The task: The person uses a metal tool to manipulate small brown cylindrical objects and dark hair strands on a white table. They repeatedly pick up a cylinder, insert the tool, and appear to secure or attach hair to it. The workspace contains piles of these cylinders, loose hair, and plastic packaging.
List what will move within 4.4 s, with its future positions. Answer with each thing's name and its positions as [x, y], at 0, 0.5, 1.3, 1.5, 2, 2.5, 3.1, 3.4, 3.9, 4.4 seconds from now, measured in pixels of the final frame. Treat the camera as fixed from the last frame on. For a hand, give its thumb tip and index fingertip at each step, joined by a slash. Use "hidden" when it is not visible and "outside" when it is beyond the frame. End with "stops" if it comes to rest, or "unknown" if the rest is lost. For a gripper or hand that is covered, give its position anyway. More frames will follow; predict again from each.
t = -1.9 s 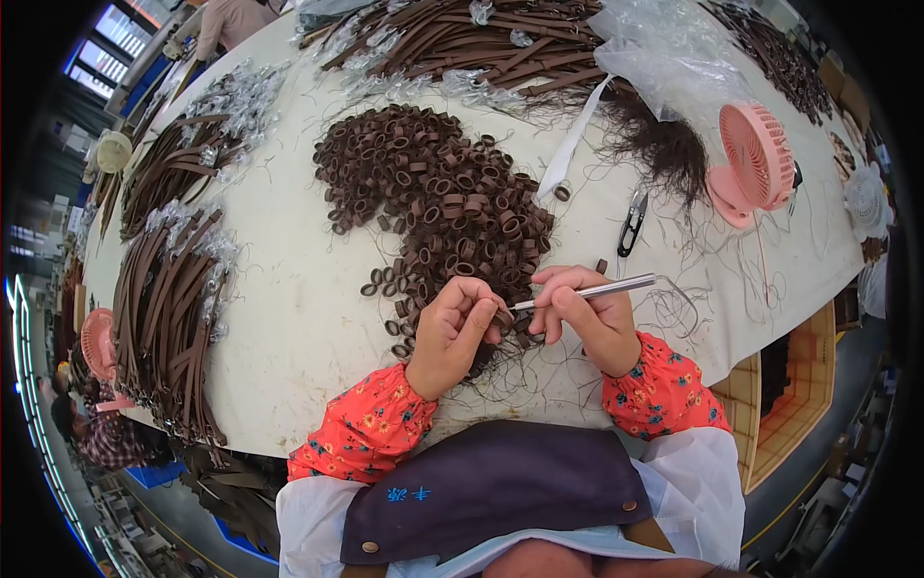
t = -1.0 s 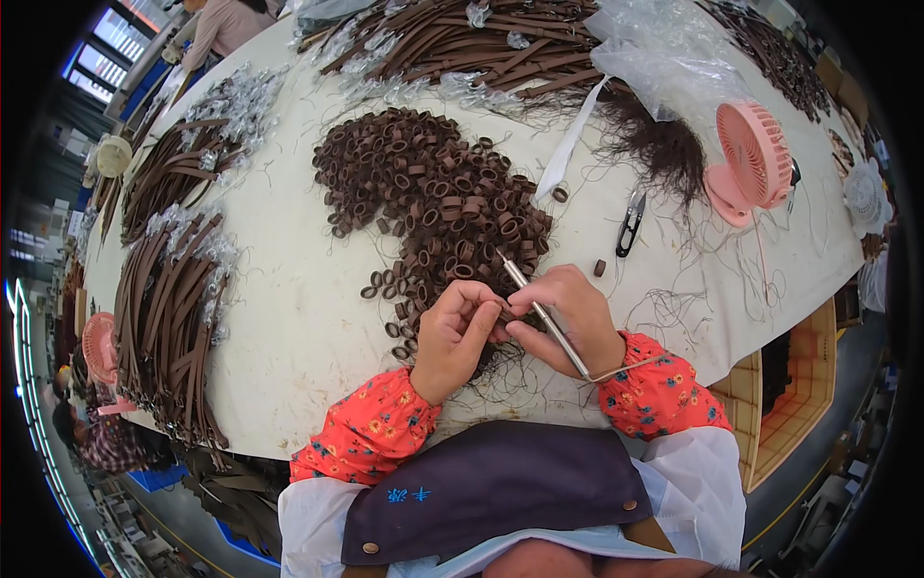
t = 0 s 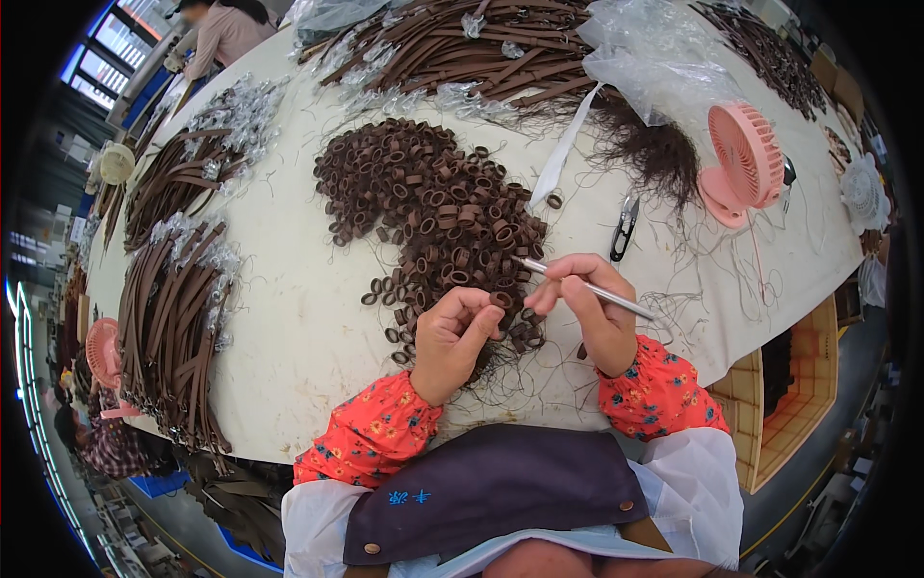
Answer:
silver pen-shaped metal tool: [585, 286] [586, 297] [597, 292] [604, 287] [596, 284] [553, 309] [557, 318] [548, 330] [553, 307] [547, 323]
small brown loop: hidden hidden hidden hidden hidden [515, 316] [494, 295] [479, 288] [512, 312] [514, 310]
left hand: [496, 310]/[496, 304] [497, 313]/[496, 307] [474, 299]/[475, 281] [482, 305]/[487, 292] [503, 320]/[504, 307] [506, 323]/[506, 302] [488, 307]/[486, 297] [474, 293]/[471, 287] [503, 320]/[499, 308] [514, 333]/[509, 287]
right hand: [570, 283]/[550, 271] [569, 293]/[546, 301] [579, 285]/[558, 293] [584, 280]/[563, 285] [571, 282]/[556, 274] [524, 323]/[522, 295] [530, 315]/[529, 302] [522, 328]/[520, 317] [526, 318]/[525, 293] [526, 319]/[522, 305]

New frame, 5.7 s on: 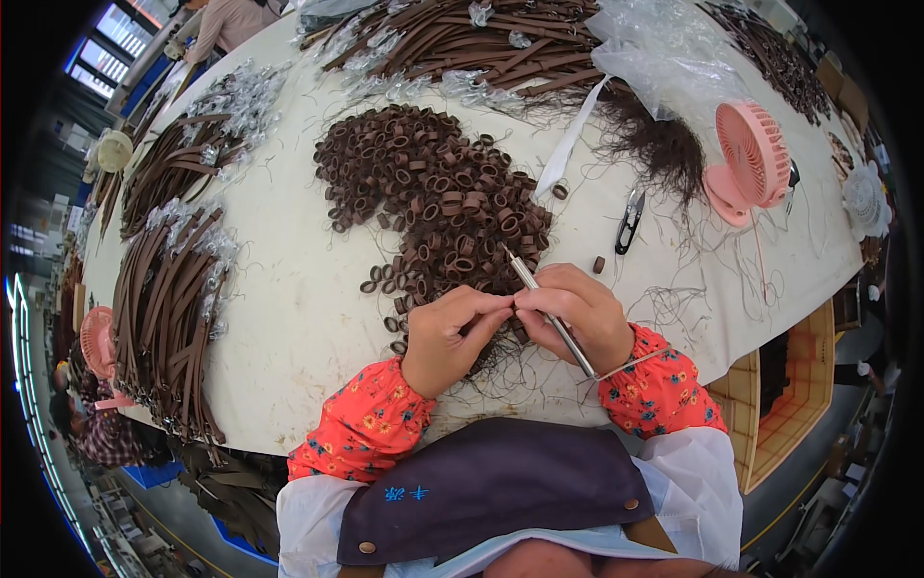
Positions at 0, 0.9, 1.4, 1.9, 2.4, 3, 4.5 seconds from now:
silver pen-shaped metal tool: [552, 315] [552, 310] [552, 315] [560, 316] [567, 299] [551, 311] [551, 302]
left hand: [500, 311]/[505, 298] [509, 322]/[512, 293] [504, 314]/[507, 295] [516, 307]/[514, 299] [519, 300]/[512, 295] [505, 300]/[509, 301] [492, 305]/[495, 300]
right hand: [529, 311]/[527, 297] [532, 312]/[529, 288] [534, 318]/[528, 299] [538, 303]/[529, 292] [544, 294]/[535, 281] [523, 313]/[525, 298] [524, 317]/[529, 292]

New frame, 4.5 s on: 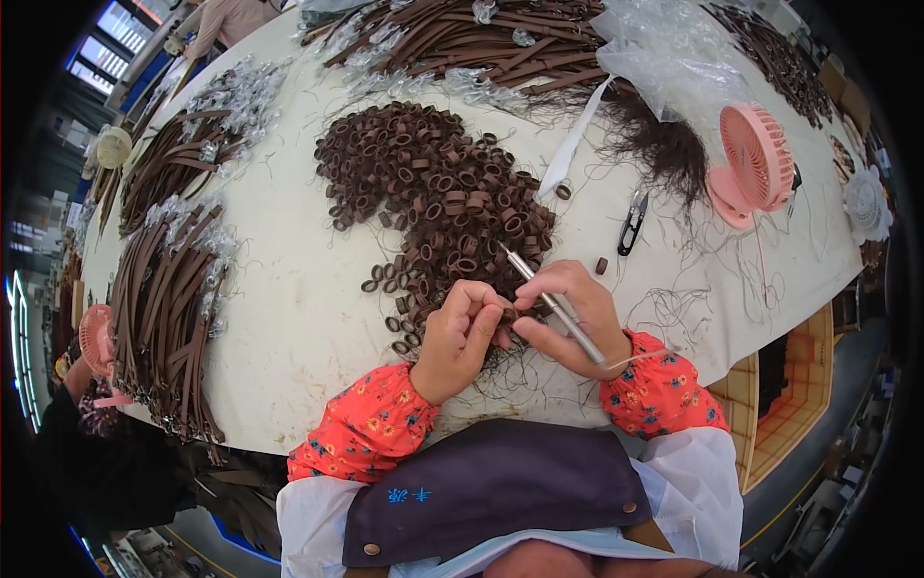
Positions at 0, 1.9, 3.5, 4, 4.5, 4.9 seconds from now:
silver pen-shaped metal tool: [554, 305] [582, 291] [594, 293] [585, 305] [605, 286] [602, 286]
left hand: [495, 307]/[497, 302] [488, 305]/[494, 302] [493, 302]/[495, 302] [498, 305]/[497, 306] [462, 283]/[472, 267] [500, 317]/[499, 303]
right hand: [527, 320]/[532, 295] [568, 289]/[544, 302] [580, 290]/[559, 298] [566, 303]/[548, 307] [590, 280]/[565, 285] [587, 281]/[565, 282]

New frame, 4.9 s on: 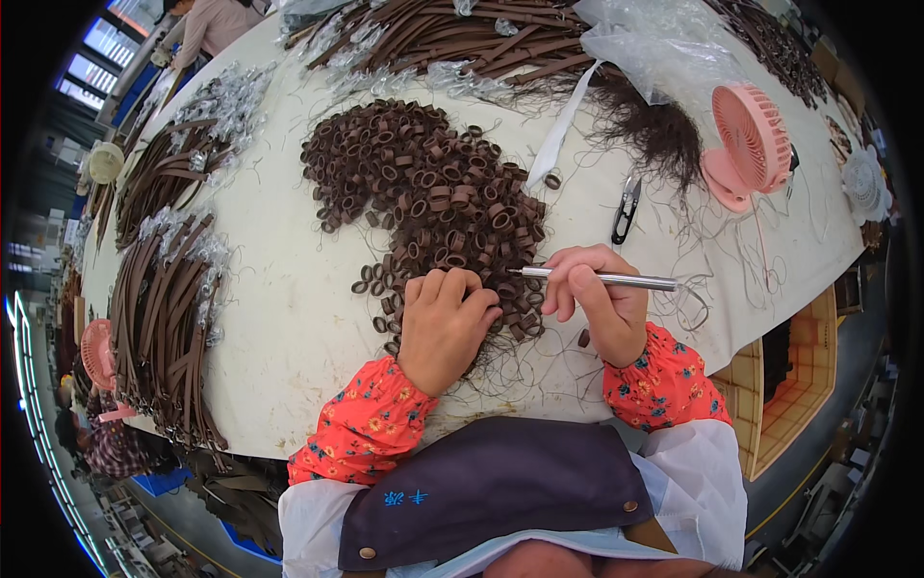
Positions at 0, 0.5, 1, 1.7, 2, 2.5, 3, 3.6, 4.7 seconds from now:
silver pen-shaped metal tool: [595, 277] [551, 300] [519, 331] [548, 301] [541, 302] [546, 299] [538, 308] [579, 276] [534, 317]
small brown loop: hidden [486, 299] [486, 304] [511, 302] [505, 304] [506, 305] [501, 303] [499, 312] [499, 313]
left hand: [493, 313]/[491, 298] [477, 286]/[483, 285] [486, 293]/[499, 302] [507, 313]/[512, 299] [501, 312]/[508, 304] [492, 307]/[497, 302] [490, 303]/[492, 298] stops
right hand: [579, 273]/[556, 275] [525, 308]/[524, 288] [520, 332]/[500, 327] [528, 302]/[525, 285] [517, 308]/[515, 290] [520, 309]/[520, 285] [515, 320]/[510, 290] [566, 277]/[537, 288] [508, 320]/[509, 300]

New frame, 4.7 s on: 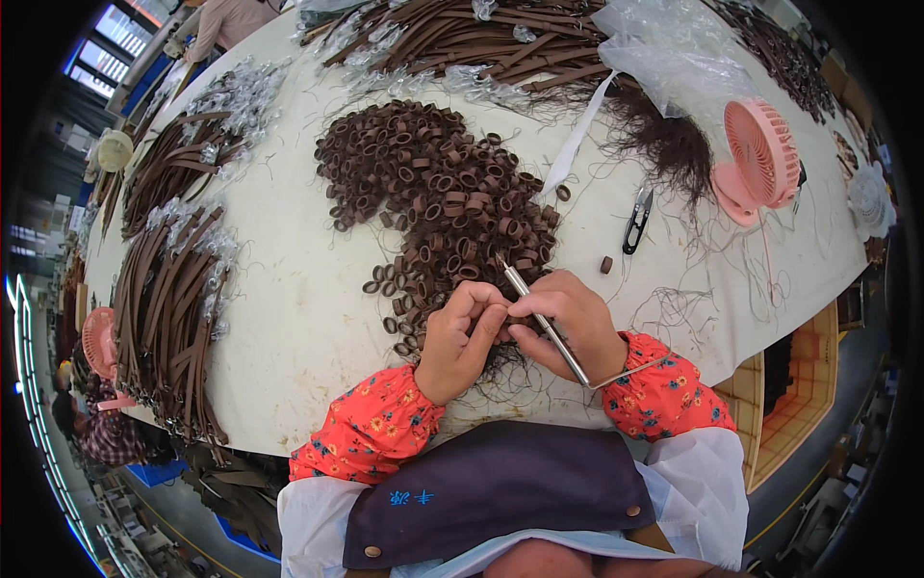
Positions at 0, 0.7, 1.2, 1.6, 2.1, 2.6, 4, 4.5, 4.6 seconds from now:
silver pen-shaped metal tool: [546, 324] [584, 293] [581, 292] [542, 320] [555, 318] [570, 300] [544, 316] [563, 294] [562, 293]
right hand: [520, 326]/[522, 306] [566, 294]/[540, 299] [564, 294]/[539, 301] [518, 329]/[520, 301] [535, 316]/[531, 300] [545, 305]/[539, 283] [521, 324]/[522, 299] [532, 310]/[532, 275] [537, 305]/[532, 271]

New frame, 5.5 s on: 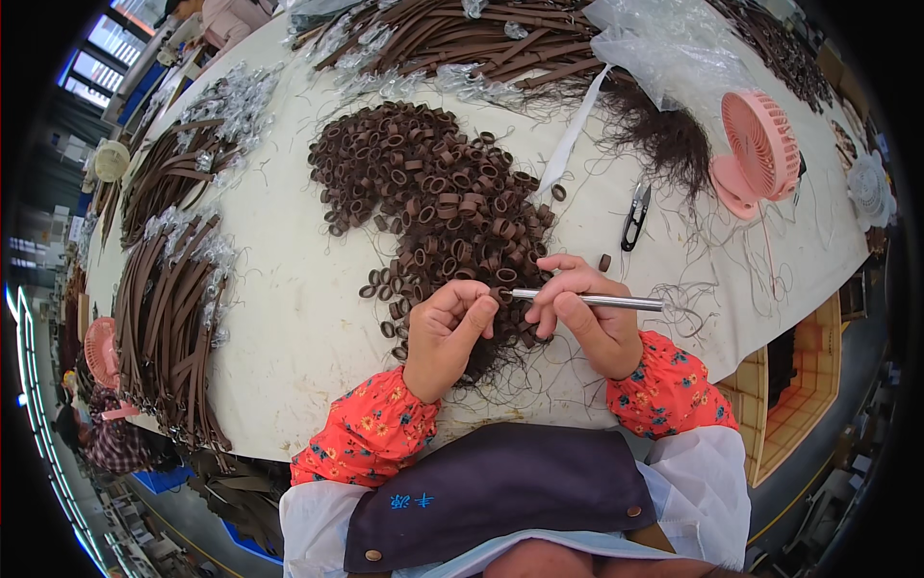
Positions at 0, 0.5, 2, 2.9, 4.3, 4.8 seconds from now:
silver pen-shaped metal tool: [583, 299] [604, 285] [554, 309] [557, 307] [584, 289] [542, 318]
left hand: [489, 300]/[492, 297] [478, 295]/[483, 286] [505, 321]/[508, 300] [485, 309]/[486, 272] [489, 308]/[491, 303] [493, 307]/[497, 301]
right hand: [564, 302]/[544, 302] [584, 283]/[561, 285] [530, 321]/[530, 298] [533, 311]/[534, 290] [570, 290]/[545, 301] [520, 326]/[521, 303]

